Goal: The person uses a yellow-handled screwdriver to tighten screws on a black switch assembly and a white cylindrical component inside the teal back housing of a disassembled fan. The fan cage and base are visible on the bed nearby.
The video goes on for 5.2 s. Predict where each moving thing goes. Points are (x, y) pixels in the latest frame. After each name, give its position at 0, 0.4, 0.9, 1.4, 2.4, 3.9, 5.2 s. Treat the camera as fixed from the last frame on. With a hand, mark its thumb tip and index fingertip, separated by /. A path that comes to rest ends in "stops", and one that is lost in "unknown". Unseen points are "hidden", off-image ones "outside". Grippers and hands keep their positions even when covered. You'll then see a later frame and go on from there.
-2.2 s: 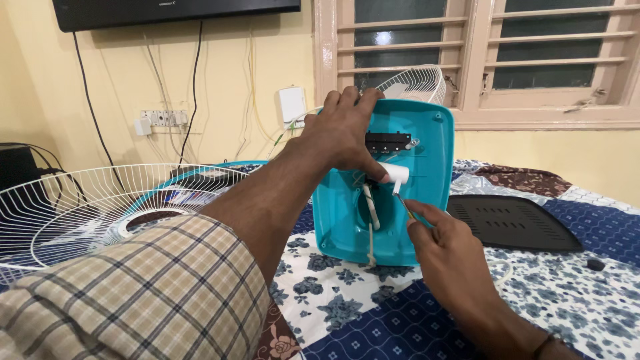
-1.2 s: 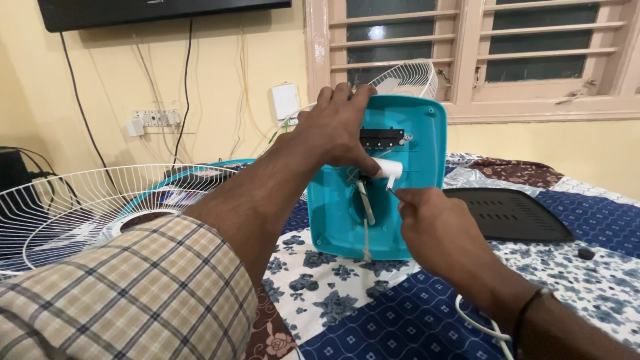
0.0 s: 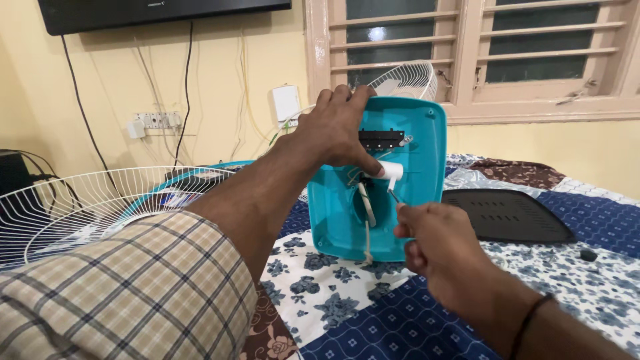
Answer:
yellow-handled screwdriver: (404, 209) (401, 208) (406, 216) (428, 227) (405, 203) (434, 218) (402, 200)
left hand: (377, 181)/(371, 92) (377, 179)/(368, 94) (377, 173)/(369, 97) (375, 171)/(366, 90) (373, 178)/(370, 92) (372, 174)/(367, 96) (374, 165)/(369, 96)
right hand: (407, 210)/(404, 222) (401, 206)/(391, 224) (397, 202)/(398, 198) (420, 215)/(409, 229) (414, 219)/(404, 200) (428, 204)/(412, 214) (409, 214)/(402, 197)

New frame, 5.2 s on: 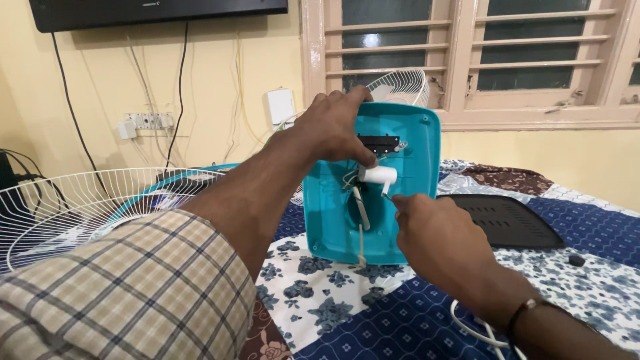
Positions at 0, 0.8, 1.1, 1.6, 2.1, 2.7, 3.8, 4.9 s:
yellow-handled screwdriver: (397, 206) (396, 221) (401, 224) (399, 221) (416, 208) (413, 216) (397, 210) (396, 215)
right hand: (403, 220)/(397, 203) (397, 212)/(380, 214) (407, 208)/(383, 207) (407, 218)/(381, 204) (410, 208)/(411, 203) (403, 220)/(399, 204) (393, 216)/(392, 199) (396, 212)/(385, 215)

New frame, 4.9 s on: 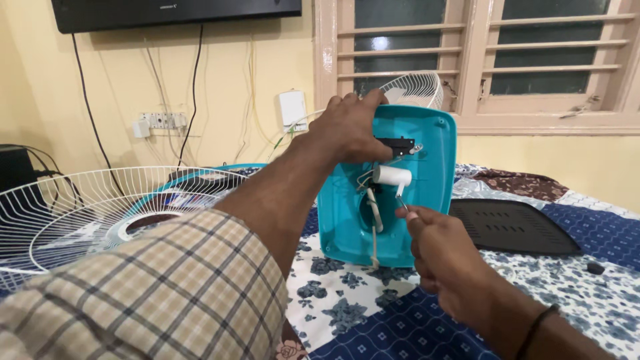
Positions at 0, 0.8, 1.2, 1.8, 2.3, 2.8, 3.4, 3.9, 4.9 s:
yellow-handled screwdriver: (411, 217) (407, 222) (433, 216) (489, 245) (504, 245) (491, 274) (509, 273) (497, 244) (515, 264)
left hand: (384, 160)/(379, 102) (385, 156)/(379, 103) (381, 157)/(379, 101) (378, 186)/(380, 101) (379, 161)/(368, 96) (348, 213)/(325, 179) (354, 234)/(346, 224) (362, 235)/(355, 229) (364, 241)/(357, 234)
right hand: (412, 214)/(400, 217) (416, 216)/(397, 200) (445, 211)/(416, 207) (481, 223)/(460, 241) (492, 230)/(476, 245) (478, 263)/(473, 269) (503, 260)/(499, 265) (481, 237)/(490, 237) (513, 268)/(503, 253)

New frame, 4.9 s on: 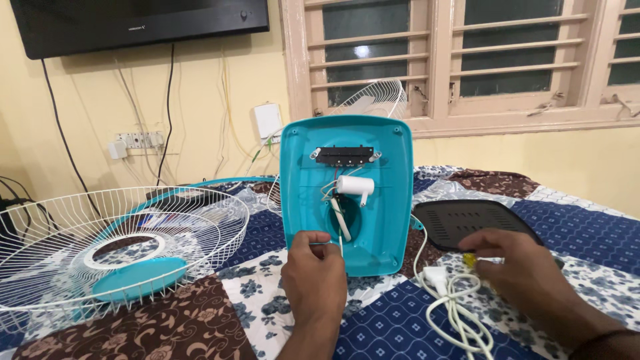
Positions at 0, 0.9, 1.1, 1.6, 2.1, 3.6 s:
yellow-handled screwdriver: (472, 262) (512, 280) stops
left hand: (330, 249)/(324, 243) (324, 249)/(320, 242) (316, 250)/(313, 237) (308, 264)/(261, 234) (330, 280)/(289, 224) (360, 256)/(349, 260)
right hand: (476, 266)/(468, 252) (517, 223)/(515, 219) (460, 200)/(456, 198) (389, 233)/(392, 241) (402, 223)/(405, 240) (400, 217)/(398, 239)

